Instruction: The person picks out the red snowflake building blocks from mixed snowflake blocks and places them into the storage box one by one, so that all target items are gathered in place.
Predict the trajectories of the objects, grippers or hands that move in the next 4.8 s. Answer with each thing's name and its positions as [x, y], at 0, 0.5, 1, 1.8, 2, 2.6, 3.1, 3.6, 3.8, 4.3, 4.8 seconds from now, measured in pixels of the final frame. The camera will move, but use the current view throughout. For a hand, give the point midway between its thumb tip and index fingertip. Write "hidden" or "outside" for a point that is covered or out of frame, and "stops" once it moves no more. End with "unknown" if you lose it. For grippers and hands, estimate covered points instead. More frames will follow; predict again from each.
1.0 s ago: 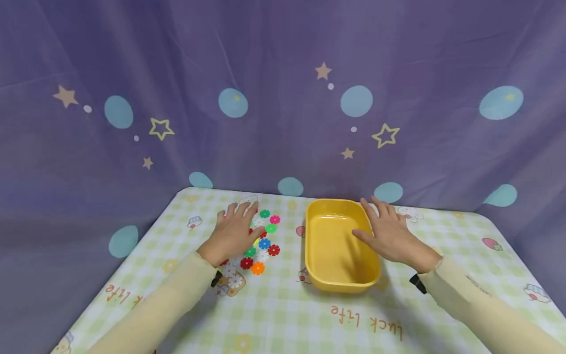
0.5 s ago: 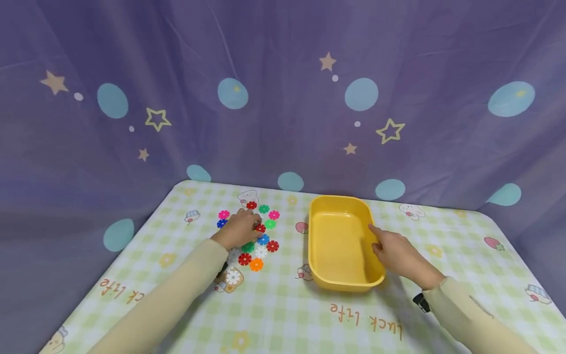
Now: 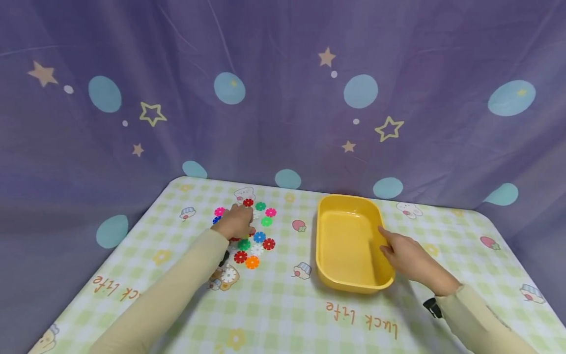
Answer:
red snowflake block: [260, 226] [260, 226] [260, 226] [266, 224] [267, 223] [273, 228] [273, 228] [274, 229] [277, 228] [331, 252] [330, 261]
left hand: [248, 228] [248, 228] [236, 228] [260, 225] [264, 225] [266, 229] [265, 231] [269, 232] [274, 230] [325, 255] [324, 264]

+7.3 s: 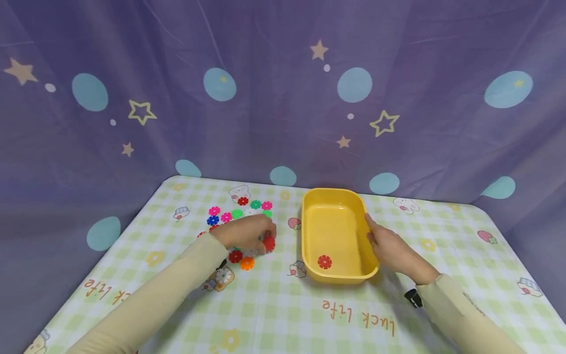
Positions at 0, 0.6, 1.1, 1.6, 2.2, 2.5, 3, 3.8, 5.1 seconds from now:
red snowflake block: [269, 243] [325, 241] [326, 245] stops
red snowflake block: [243, 201] [243, 201] [243, 201] [243, 201] [243, 201] [244, 200] [247, 201] [247, 204] [323, 233]
left hand: [264, 246] [317, 243] [316, 245] [302, 217] [236, 201] [236, 202] [241, 202] [242, 207] [314, 235]

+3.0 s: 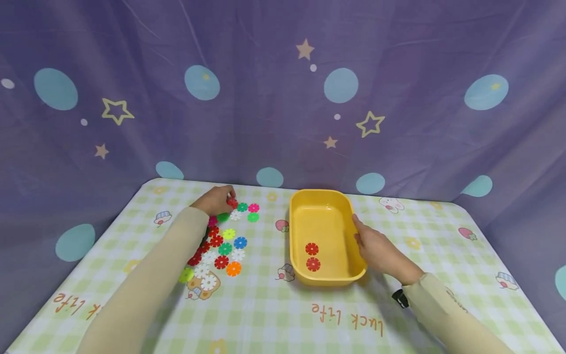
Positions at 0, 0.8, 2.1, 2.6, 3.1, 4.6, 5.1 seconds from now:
red snowflake block: [233, 204] [232, 207] [311, 235] stops
red snowflake block: [213, 231] [213, 231] [213, 231] [213, 231] [213, 231] [211, 230] [274, 218]
left hand: [227, 205] [228, 210] [302, 237] [282, 219] [210, 232] [210, 233] [270, 222]

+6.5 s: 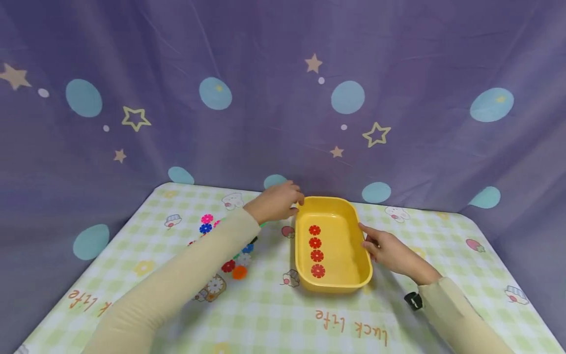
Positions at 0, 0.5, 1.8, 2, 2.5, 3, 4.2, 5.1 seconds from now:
red snowflake block: [224, 244] [224, 244] [223, 247] [221, 248] [223, 246] [292, 220] [317, 218] [314, 221]
left hand: [293, 211] [223, 237] [220, 253] [218, 254] [221, 252] [288, 226] [314, 215] [316, 221]

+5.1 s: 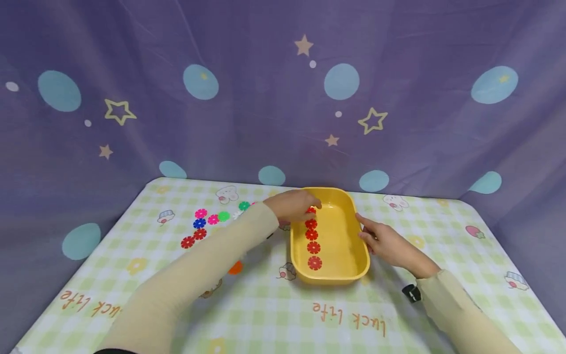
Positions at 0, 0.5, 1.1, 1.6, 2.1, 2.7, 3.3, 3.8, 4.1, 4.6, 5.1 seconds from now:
red snowflake block: hidden [204, 246] [204, 246] [208, 247] [209, 249] [257, 240] [340, 269] stops
left hand: [311, 214] [231, 233] [198, 249] [203, 249] [205, 253] [254, 244] [332, 271] [329, 262] [280, 244] [205, 264] [219, 264]

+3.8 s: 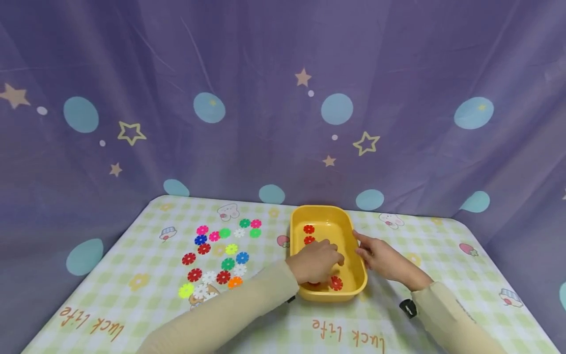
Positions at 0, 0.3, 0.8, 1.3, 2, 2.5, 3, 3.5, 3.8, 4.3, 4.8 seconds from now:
red snowflake block: [223, 277] [223, 277] [223, 277] [226, 273] [227, 283] [230, 290] [226, 289] [239, 281] [276, 262] [328, 270] [334, 266]
left hand: [329, 275] [282, 256] [208, 277] [222, 278] [224, 287] [226, 293] [225, 293] [237, 285] [273, 268] [324, 273] [328, 267]

